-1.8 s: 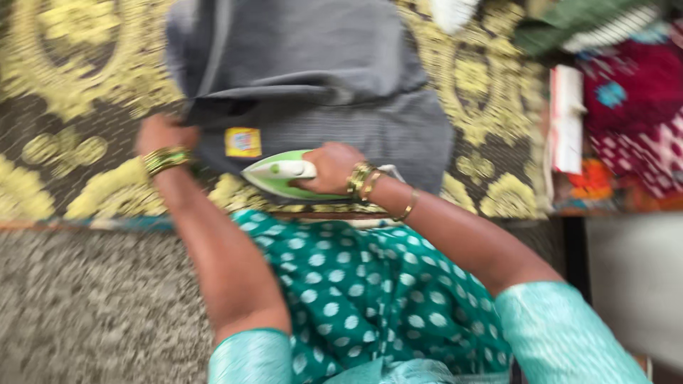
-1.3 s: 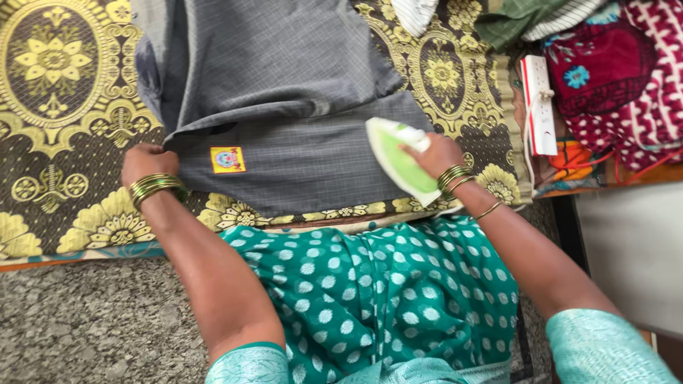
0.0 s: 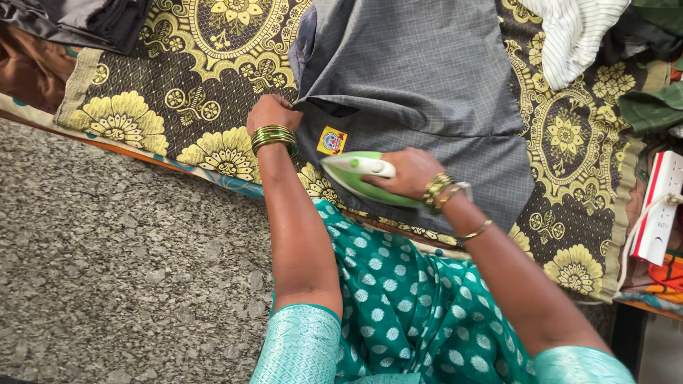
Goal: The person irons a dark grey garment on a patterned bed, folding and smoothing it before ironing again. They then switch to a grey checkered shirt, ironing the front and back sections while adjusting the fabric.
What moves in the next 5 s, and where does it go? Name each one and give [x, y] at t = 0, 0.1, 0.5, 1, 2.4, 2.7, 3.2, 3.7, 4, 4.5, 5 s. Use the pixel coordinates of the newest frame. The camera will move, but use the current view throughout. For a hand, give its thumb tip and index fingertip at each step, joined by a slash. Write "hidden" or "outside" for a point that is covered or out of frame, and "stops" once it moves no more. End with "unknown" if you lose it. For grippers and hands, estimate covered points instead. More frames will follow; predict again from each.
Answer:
green and white iron: [369, 177] [354, 172] [374, 176] [337, 145] [407, 169] [429, 179] [538, 208] [597, 248] [663, 251] [664, 228] [630, 226]
grey checkered shirt: [411, 96] [409, 96] [404, 97] [404, 97] [421, 101] [428, 100] [442, 99] [441, 105] [464, 113] [464, 113] [443, 114]
left hand: [298, 117]/[290, 113] [303, 114]/[291, 113] [301, 107]/[293, 108] [284, 111]/[287, 106] [326, 133]/[315, 121] [321, 135]/[308, 115] [324, 131]/[312, 116] [320, 123]/[305, 113] [370, 155]/[348, 128] [438, 252]/[469, 214] [444, 245]/[443, 227]
right hand: [364, 179]/[377, 172] [346, 174]/[364, 169] [368, 169]/[387, 167] [333, 142]/[357, 136] [395, 158]/[415, 160] [406, 172]/[422, 169] [519, 193]/[536, 204] [584, 229]/[602, 233] [651, 240]/[659, 256] [615, 224]/[638, 231] [542, 239]/[548, 242]

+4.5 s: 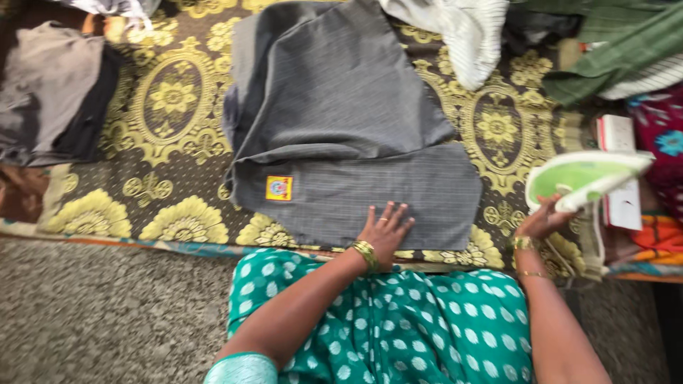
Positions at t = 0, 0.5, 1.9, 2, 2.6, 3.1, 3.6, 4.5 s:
green and white iron: [585, 181] [567, 187] stops
grey checkered shirt: [347, 128] [320, 140] [344, 175] [344, 175] [361, 180] [351, 184] [343, 185] [347, 158]
left hand: [392, 263]/[411, 218] [393, 255]/[389, 237] [246, 173]/[225, 149] [246, 172]/[223, 149] [253, 165]/[249, 161] [251, 174]/[242, 167] [225, 155]/[218, 138] [230, 186]/[224, 189]
right hand: [562, 187]/[589, 187] [500, 222]/[512, 223] [434, 175]/[451, 168] [451, 186]/[466, 185] [399, 127]/[420, 116] [383, 118]/[394, 120] [387, 104]/[390, 109] [299, 242]/[287, 224]

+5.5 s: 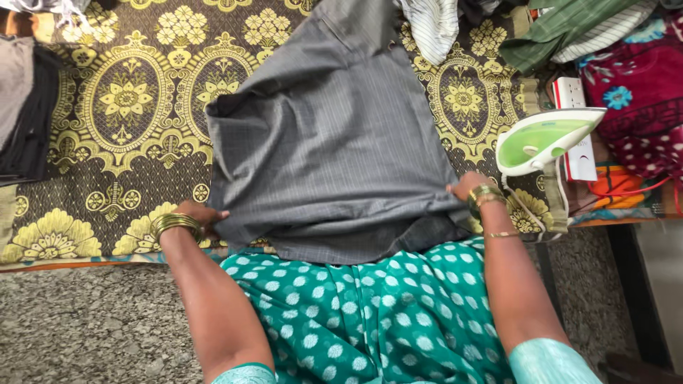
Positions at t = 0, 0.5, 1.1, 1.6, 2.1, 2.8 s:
green and white iron: [544, 141] [544, 141] [544, 141] [544, 141] [554, 129] [449, 123]
grey checkered shirt: [336, 144] [331, 157] [339, 118] [348, 135] [341, 135] [341, 135]
left hand: [225, 214]/[210, 232] [230, 128]/[208, 123] [280, 136]/[251, 93] [292, 182]/[248, 156] [376, 226]/[387, 206] [388, 226]/[397, 210]
right hand: [446, 184]/[465, 183] [395, 84]/[415, 74] [381, 121]/[397, 88] [460, 196]/[474, 174] [533, 141]/[535, 141] [444, 108]/[457, 108]

